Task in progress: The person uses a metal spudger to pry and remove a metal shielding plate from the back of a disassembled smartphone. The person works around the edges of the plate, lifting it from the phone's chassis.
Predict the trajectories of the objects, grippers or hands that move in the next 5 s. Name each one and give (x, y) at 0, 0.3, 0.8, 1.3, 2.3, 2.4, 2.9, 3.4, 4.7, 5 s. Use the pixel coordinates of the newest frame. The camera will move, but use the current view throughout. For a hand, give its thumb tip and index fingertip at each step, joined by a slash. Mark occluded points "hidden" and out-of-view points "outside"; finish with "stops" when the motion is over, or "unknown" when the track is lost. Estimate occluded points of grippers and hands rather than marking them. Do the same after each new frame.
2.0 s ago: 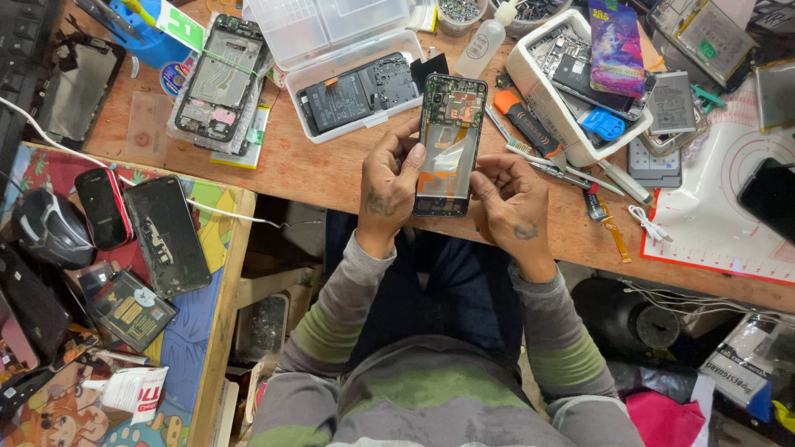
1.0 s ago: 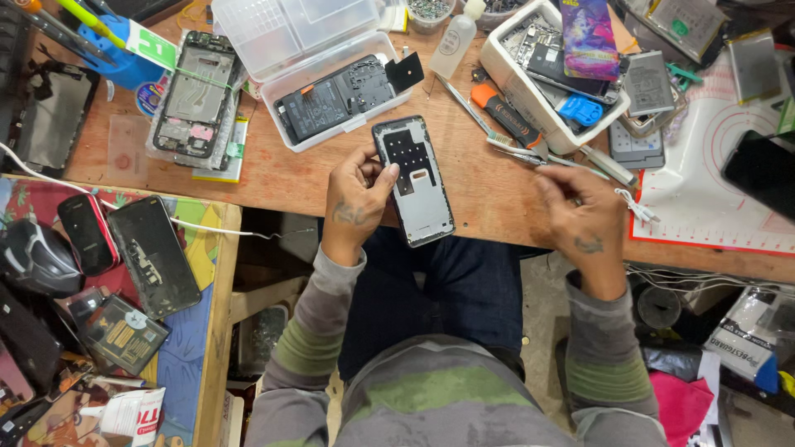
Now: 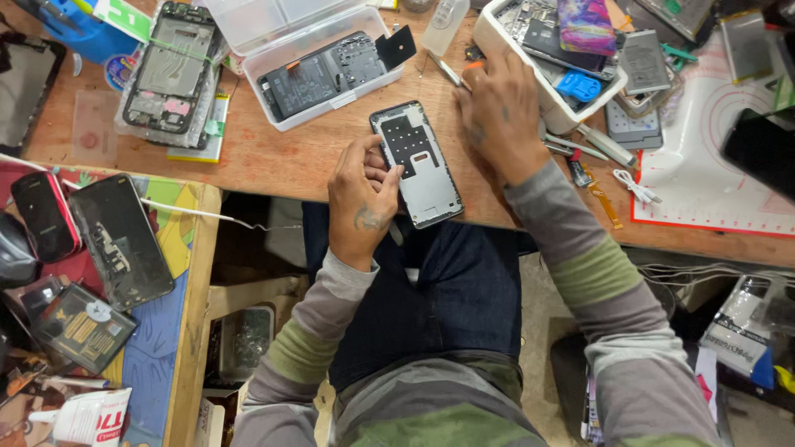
thin metal spudger: (452, 76) (437, 75) (494, 192) (459, 156) (448, 143) (448, 142) (446, 142) (464, 148) (485, 207) (485, 210)
left hand: (399, 169)/(382, 139) (413, 181)/(391, 150) (442, 223)/(431, 198) (438, 195)/(428, 175) (433, 197)/(428, 180) (434, 197)/(427, 179) (425, 164)/(435, 139) (432, 166)/(434, 142) (457, 216)/(440, 161) (459, 213)/(447, 156)
right hand: (457, 93)/(469, 84) (444, 82)/(455, 78) (503, 200)/(496, 184) (479, 177)/(455, 154) (464, 166)/(456, 152) (471, 166)/(457, 149) (470, 164)/(455, 149) (472, 161)/(472, 150) (480, 197)/(492, 183) (475, 202)/(490, 205)

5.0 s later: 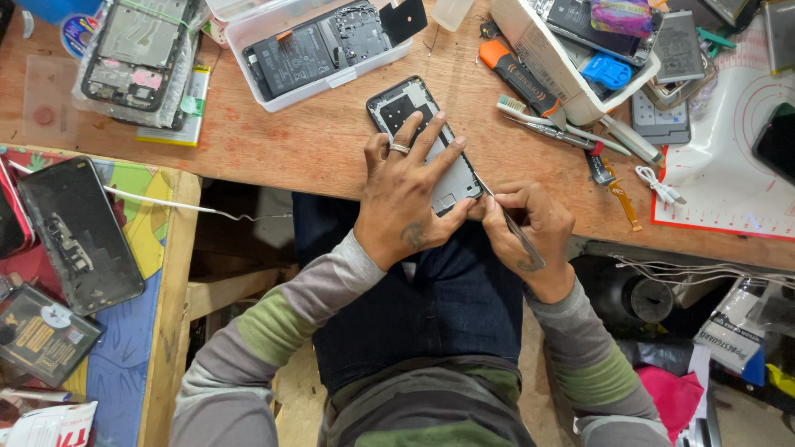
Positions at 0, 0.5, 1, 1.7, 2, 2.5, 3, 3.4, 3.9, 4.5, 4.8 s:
thin metal spudger: (508, 217) (512, 219) (504, 210) (506, 221) (492, 195) (495, 204) (498, 199) (488, 184) (492, 174) (490, 175) (508, 166)
left hand: (470, 207)/(459, 142) (468, 207)/(461, 141) (466, 208)/(460, 144) (466, 208)/(460, 144) (466, 207)/(460, 140) (464, 208)/(447, 116) (464, 207)/(446, 113) (468, 204)/(443, 112) (468, 215)/(430, 95) (465, 208)/(432, 92) (434, 145)/(450, 97)
right hand: (488, 195)/(504, 200) (493, 194)/(507, 200) (485, 188)/(500, 195) (487, 198)/(504, 205) (476, 176)/(492, 183) (477, 181)/(493, 188) (479, 176)/(493, 182) (469, 162)/(483, 167) (471, 153)/(484, 154) (472, 157)/(484, 156) (488, 151)/(499, 151)

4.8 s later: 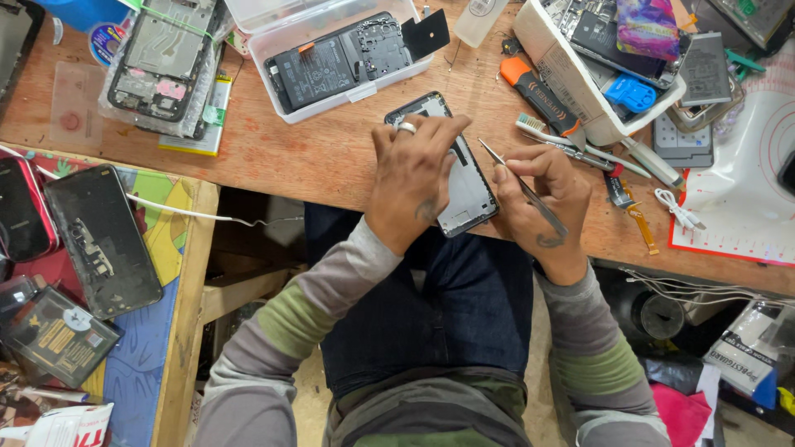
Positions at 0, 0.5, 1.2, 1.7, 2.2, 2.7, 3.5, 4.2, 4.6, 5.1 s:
smartphone chassis with metal plate: (441, 164) (437, 165) (436, 164) (436, 163) (439, 165) (440, 166) (446, 165) (456, 186) stops
thin metal spudger: (522, 185) (504, 189) (495, 197) (507, 192) (502, 183) (497, 189) (563, 225) (508, 196) (513, 197) (507, 188)
left hand: (449, 161)/(467, 115) (459, 127)/(462, 129) (447, 139)/(458, 124) (448, 140)/(459, 122) (450, 142)/(462, 112) (448, 143)/(463, 112) (454, 206)/(431, 207) (459, 185)/(427, 121) stops
right hand: (502, 169)/(513, 170) (486, 174)/(497, 173) (477, 177)/(490, 176) (482, 171)/(494, 172) (481, 169)/(491, 165) (475, 168)/(481, 164) (537, 221)/(544, 218) (481, 178)/(485, 164) (485, 176)/(489, 165) (477, 169)/(485, 163)

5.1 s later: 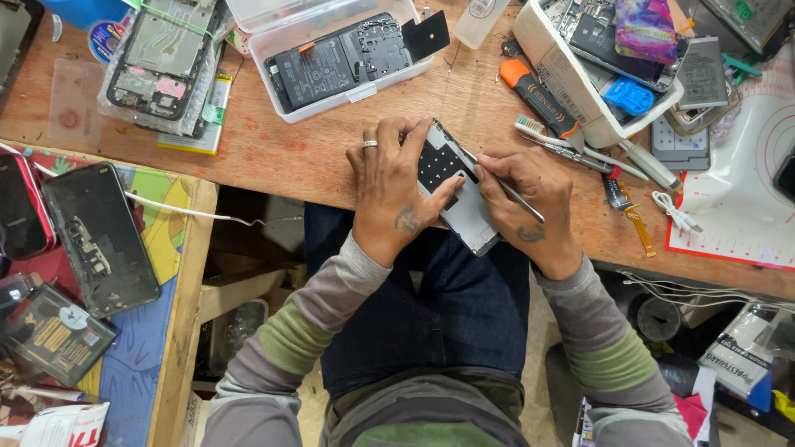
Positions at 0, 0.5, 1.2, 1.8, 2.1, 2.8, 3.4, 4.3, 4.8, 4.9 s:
thin metal spudger: (508, 189) (499, 171) (495, 172) (486, 160) (502, 182) (501, 170) (494, 167) (499, 141) (526, 172) (520, 179)
left hand: (459, 187)/(427, 120) (458, 184)/(427, 118) (459, 184)/(428, 118) (458, 184)/(426, 117) (459, 183)/(428, 118) (459, 184)/(427, 117) (459, 182)/(427, 117) (464, 184)/(431, 116) (441, 149)/(440, 101) (443, 137)/(460, 117)
right hand: (478, 170)/(486, 164) (471, 157)/(478, 147) (466, 155)/(473, 148) (461, 150)/(467, 140) (472, 163)/(479, 153) (473, 150)/(478, 144) (466, 151)/(472, 144) (471, 136)/(472, 125) (499, 159)/(500, 149) (494, 170)/(496, 157)

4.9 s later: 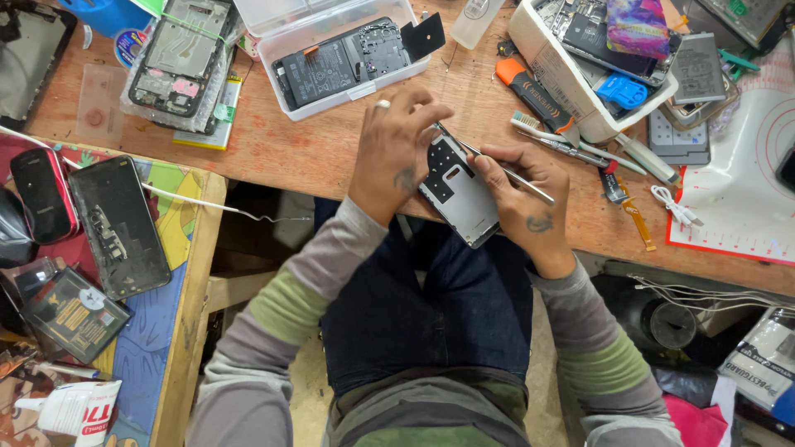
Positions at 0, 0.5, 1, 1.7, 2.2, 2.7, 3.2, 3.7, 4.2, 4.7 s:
smartphone chassis with metal plate: (452, 184) (453, 184) (451, 185) (450, 184) (452, 183) (451, 184) (450, 184) (449, 182) (433, 180) (442, 182)
thin metal spudger: (507, 171) (504, 171) (501, 173) (497, 185) (498, 186) (497, 186) (496, 187) (493, 187) (509, 215) (486, 190)
left hand: (433, 133)/(448, 114) (439, 122)/(439, 124) (437, 117)/(435, 119) (426, 114)/(430, 118) (441, 120)/(441, 116) (433, 117)/(434, 118) (431, 115)/(430, 117) (437, 96)/(418, 106) (438, 197)/(422, 199) (441, 198)/(419, 138)
right hand: (482, 163)/(484, 152) (478, 163)/(482, 150) (475, 163)/(482, 150) (469, 165)/(477, 152) (469, 166)/(479, 153) (471, 165)/(480, 152) (467, 167)/(476, 154) (466, 167)/(475, 153) (483, 210)/(475, 200) (461, 174)/(460, 154)

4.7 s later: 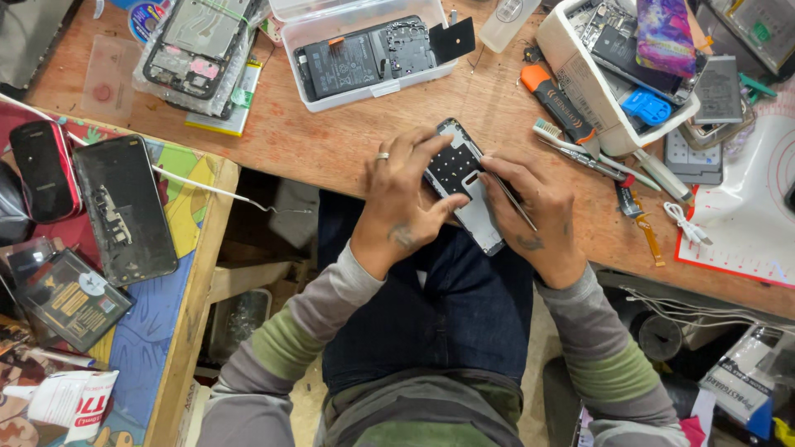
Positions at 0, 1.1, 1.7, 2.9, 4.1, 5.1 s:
thin metal spudger: (509, 196) (502, 187) (503, 186) (501, 189) (500, 180) (506, 186)
left hand: (460, 201)/(444, 138) (437, 137)/(439, 112) (434, 136)/(438, 113) (434, 133)/(439, 114) stops
right hand: (484, 178)/(486, 157) (477, 167)/(476, 152) (482, 172)/(483, 155) (479, 172)/(479, 157) (480, 160)/(481, 146) (481, 165)/(484, 151)

